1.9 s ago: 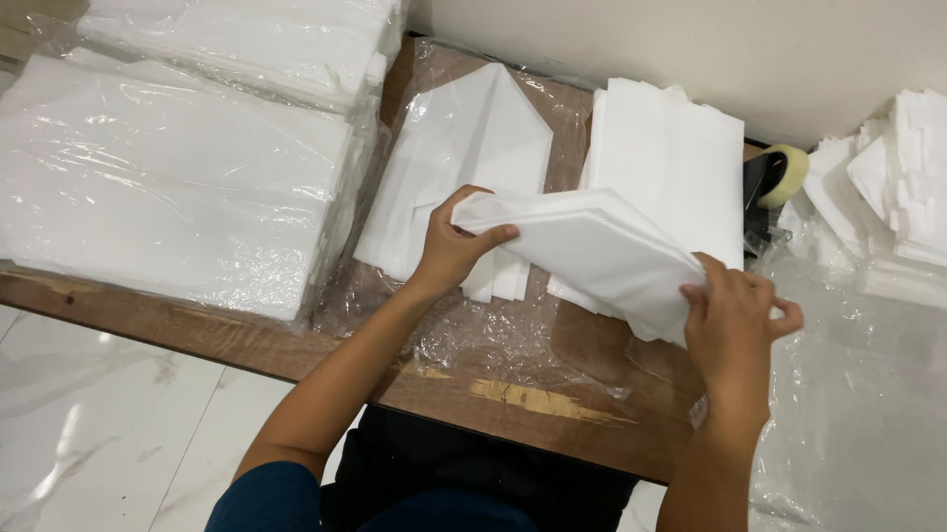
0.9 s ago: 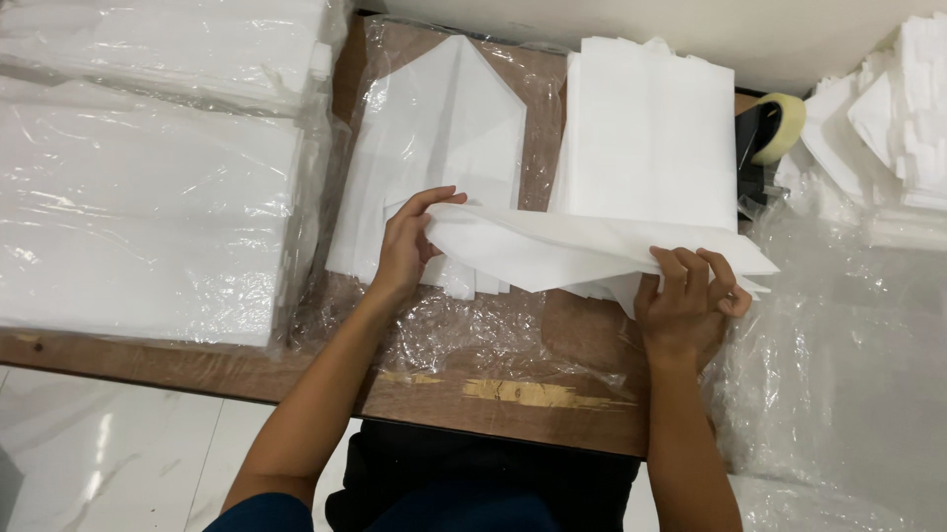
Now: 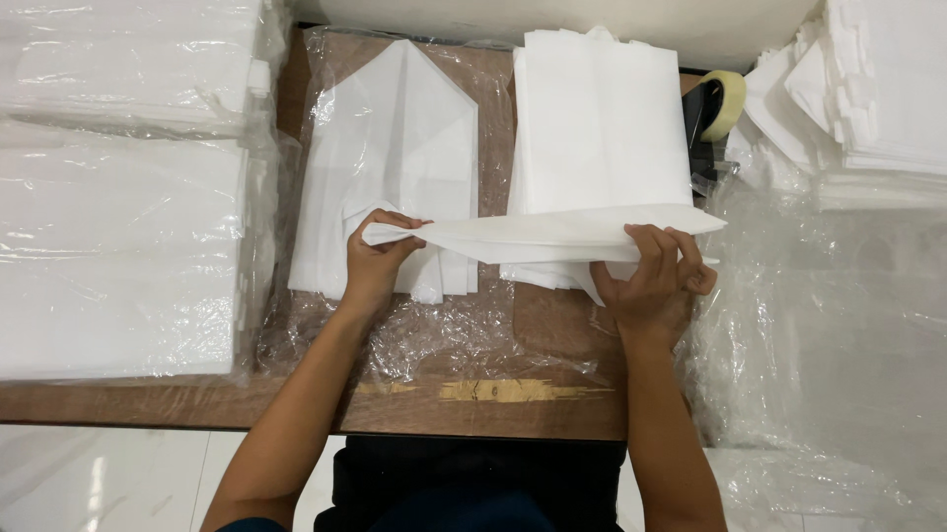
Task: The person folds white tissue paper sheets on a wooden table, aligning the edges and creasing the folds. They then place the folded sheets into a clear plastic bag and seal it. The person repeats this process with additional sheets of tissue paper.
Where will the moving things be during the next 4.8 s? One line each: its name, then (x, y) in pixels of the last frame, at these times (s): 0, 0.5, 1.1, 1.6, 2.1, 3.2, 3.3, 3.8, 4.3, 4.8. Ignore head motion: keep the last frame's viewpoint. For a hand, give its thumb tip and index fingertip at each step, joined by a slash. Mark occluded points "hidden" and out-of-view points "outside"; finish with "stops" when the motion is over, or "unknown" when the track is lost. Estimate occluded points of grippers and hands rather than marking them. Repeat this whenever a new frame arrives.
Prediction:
white folded sheet with handles: (540, 236) (534, 233) (534, 232) (522, 231) (529, 236) (497, 213) (491, 220) (453, 249) (454, 212) (442, 194)
left hand: (427, 240)/(407, 232) (422, 235)/(407, 222) (423, 234)/(410, 222) (469, 270)/(463, 238) (489, 238)/(484, 251) (462, 241)/(468, 224) (447, 246)/(457, 218) (437, 249)/(441, 222) (451, 248)/(442, 229) (409, 216)/(423, 199)
right hand: (605, 249)/(626, 234) (594, 243)/(625, 231) (597, 244)/(623, 230) (610, 237)/(616, 220) (510, 297)/(506, 243) (547, 280)/(619, 216) (545, 284)/(656, 229) (585, 298)/(657, 288) (587, 265)/(665, 289) (580, 275)/(591, 267)

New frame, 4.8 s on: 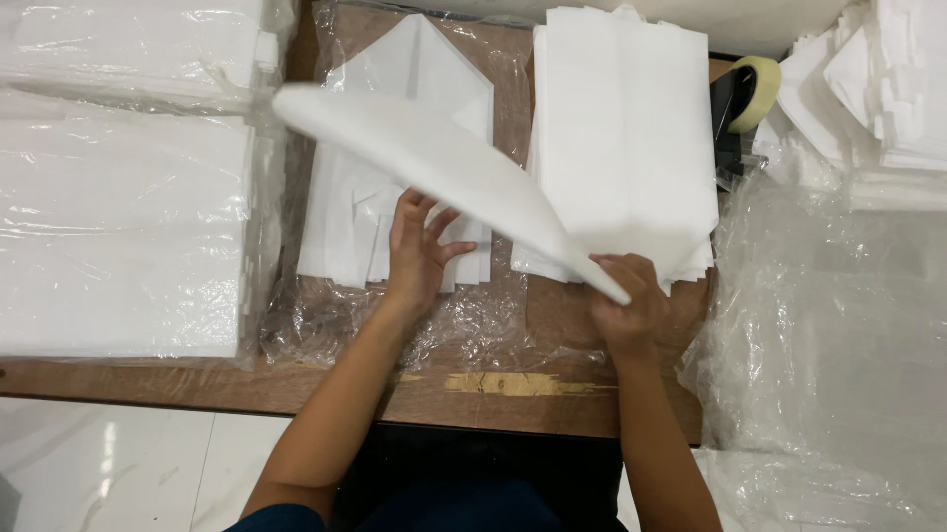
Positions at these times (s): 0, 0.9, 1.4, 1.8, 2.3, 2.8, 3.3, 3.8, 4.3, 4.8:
white folded sheet with handles: (451, 177) (442, 203) (555, 270) (645, 368) (511, 478) (438, 344) (417, 324) (409, 277) (407, 219) (400, 177)
clear plastic bag: (370, 199) (370, 199) (370, 199) (370, 199) (382, 210) (401, 213) (398, 210) (394, 206) (394, 204) (385, 203)
left hand: (417, 200)/(432, 182) (438, 203)/(427, 192) (488, 319)/(491, 251) (413, 351)/(420, 321) (404, 278)/(396, 274) (434, 335)/(435, 327) (432, 346)/(416, 350) (420, 347)/(407, 352) (424, 360)/(425, 351) (433, 357)/(433, 348)
right hand: (592, 267)/(604, 259) (515, 370)/(516, 313) (580, 328)/(590, 261) (668, 424)/(667, 335) (537, 508)/(515, 423) (410, 369)/(460, 292) (466, 391)/(480, 380) (440, 393)/(418, 389) (432, 363)/(426, 359) (401, 355)/(412, 337)

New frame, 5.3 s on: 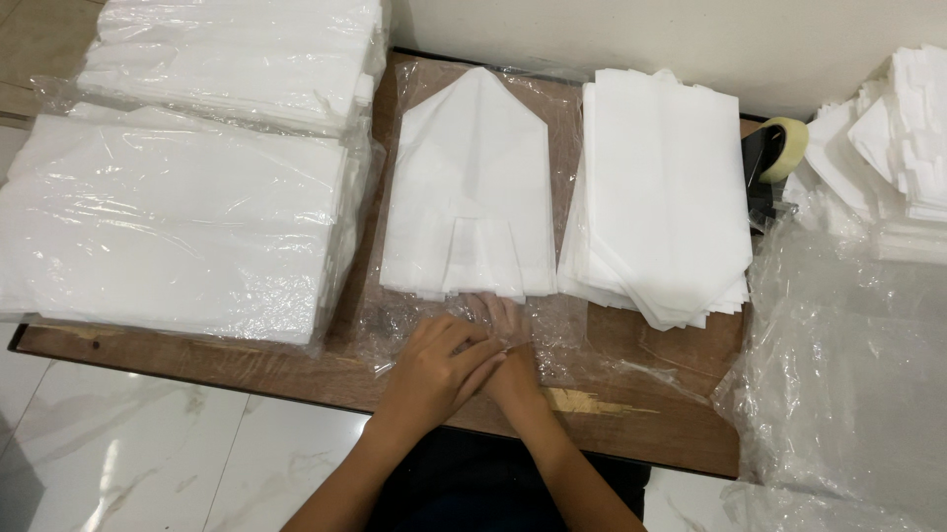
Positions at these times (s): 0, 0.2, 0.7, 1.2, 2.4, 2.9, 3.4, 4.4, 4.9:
white folded sheet with handles: (471, 189) (530, 194) stops
white folded sheet with handles: (663, 195) (663, 195) (663, 195) (663, 195) (668, 200) (620, 207) (589, 230) (567, 288) (567, 290)
clear plastic bag: (472, 210) (477, 209) (497, 226) stops
left hand: (501, 355)/(502, 346) (504, 360)/(504, 344) (498, 343)/(496, 330) (528, 378)/(529, 356) (660, 310)/(708, 291) (532, 191)/(547, 157) (438, 221)/(442, 219) (505, 373)/(540, 312) (505, 355)/(528, 315)
right hand: (465, 339)/(476, 303) (461, 358)/(471, 326) (667, 324)/(663, 289) (667, 328)/(662, 299) (695, 339)/(708, 319) (761, 329)/(876, 344) (811, 373)/(859, 312) (623, 396)/(645, 303) (630, 392)/(638, 319)

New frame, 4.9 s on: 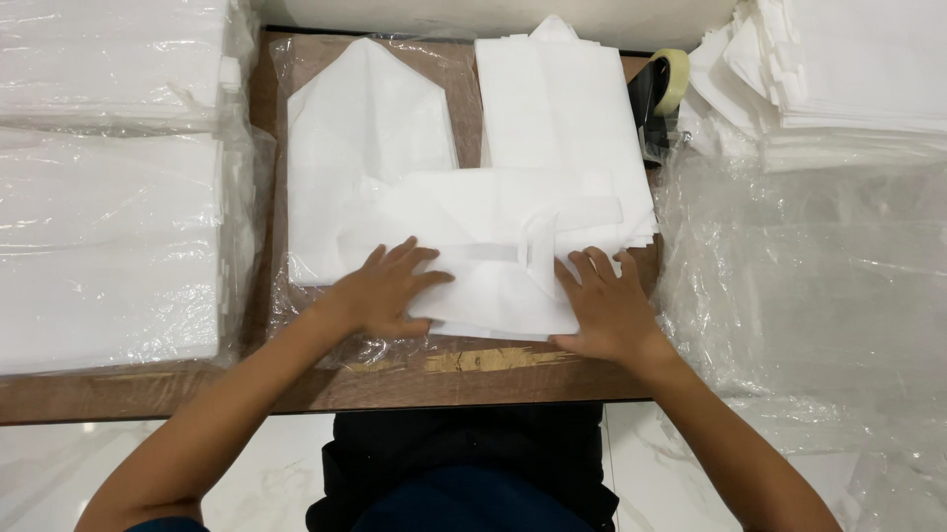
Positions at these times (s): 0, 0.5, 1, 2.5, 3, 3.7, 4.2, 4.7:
white folded sheet with handles: (488, 251) (489, 252) (499, 241) (510, 270) (550, 292) (510, 288) (537, 335) (561, 347)
left hand: (426, 325)/(447, 282) (419, 303)/(437, 294) (482, 318)/(515, 264) (439, 277)/(423, 223) (306, 214)/(313, 233) (367, 273)/(386, 259) (374, 334)/(386, 322) (349, 328)/(365, 326)
right hand: (556, 337)/(554, 266) (556, 352)/(541, 272) (575, 279)/(536, 265) (580, 271)/(573, 267) (615, 288)/(602, 279) (657, 318)/(624, 312) (679, 335)/(652, 338) (730, 375)/(677, 340)

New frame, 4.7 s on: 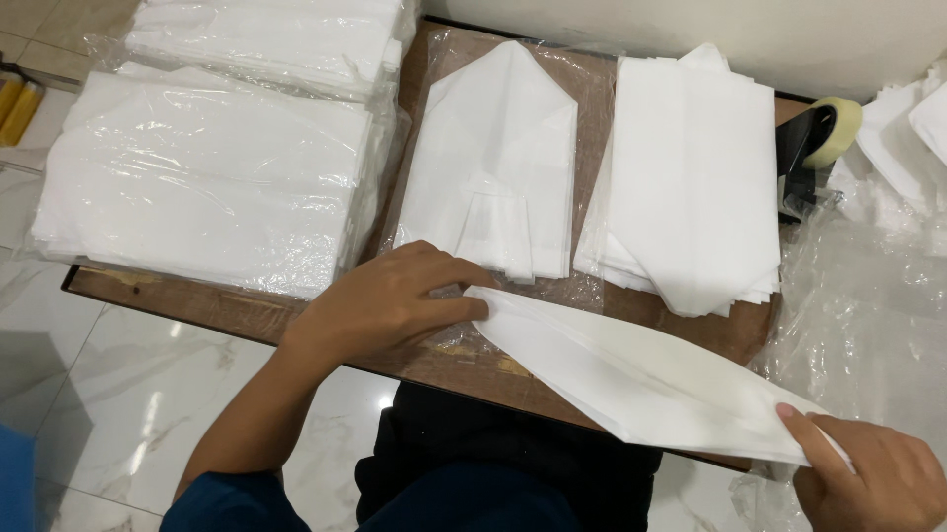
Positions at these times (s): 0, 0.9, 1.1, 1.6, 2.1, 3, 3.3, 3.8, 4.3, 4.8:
white folded sheet with handles: (651, 381) (627, 379) (597, 340) (588, 294) (494, 232) (518, 274) (502, 263) (502, 291) (710, 378) (581, 482)
clear plastic bag: (491, 189) (491, 189) (491, 189) (491, 189) (491, 189) (491, 189) (491, 189) (491, 189) (491, 189) (479, 210)
left hand: (462, 307)/(479, 309) (462, 306)/(458, 295) (452, 267)/(453, 262) (547, 301)/(533, 252) (515, 269)/(510, 251) (423, 232)/(436, 223) (519, 287)/(504, 258) (466, 254)/(458, 231) (481, 356)/(488, 277) (462, 294)/(462, 291)
right hand: (843, 464)/(787, 409) (814, 454)/(765, 411) (763, 418)/(724, 400) (645, 383)/(641, 369) (602, 361)/(631, 320) (626, 380)/(649, 348) (593, 421)/(603, 374) (595, 425)/(595, 397) (703, 429)/(714, 386) (605, 526)/(596, 427)

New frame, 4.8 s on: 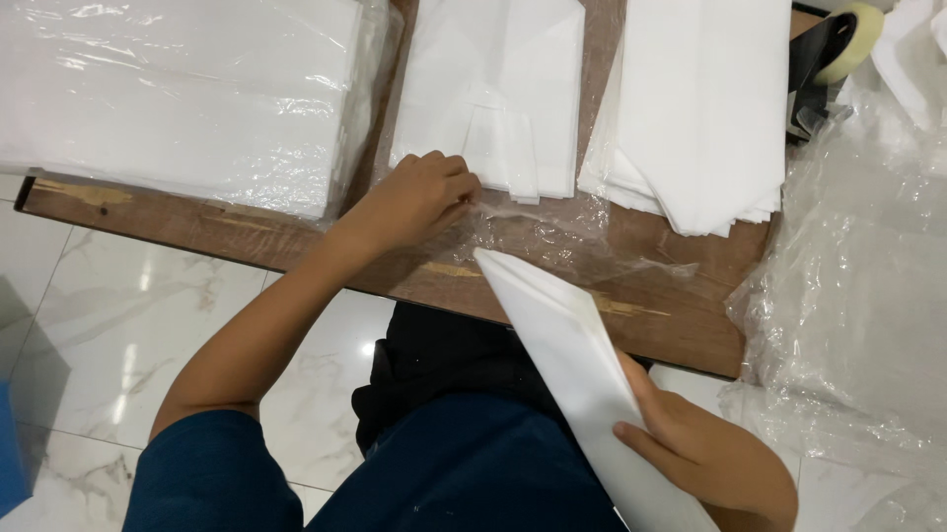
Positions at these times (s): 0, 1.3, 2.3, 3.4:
white folded sheet with handles: (592, 384) (499, 227) (503, 119) (503, 76)
clear plastic bag: (491, 106) (517, 74) (506, 98) (506, 98)
left hand: (467, 208)/(467, 205) (501, 326)/(495, 312) (460, 255)/(509, 197) (510, 249)/(496, 202)
right hand: (616, 421)/(606, 334) (552, 274)/(597, 204) (522, 285)/(534, 237) (523, 246)/(529, 200)

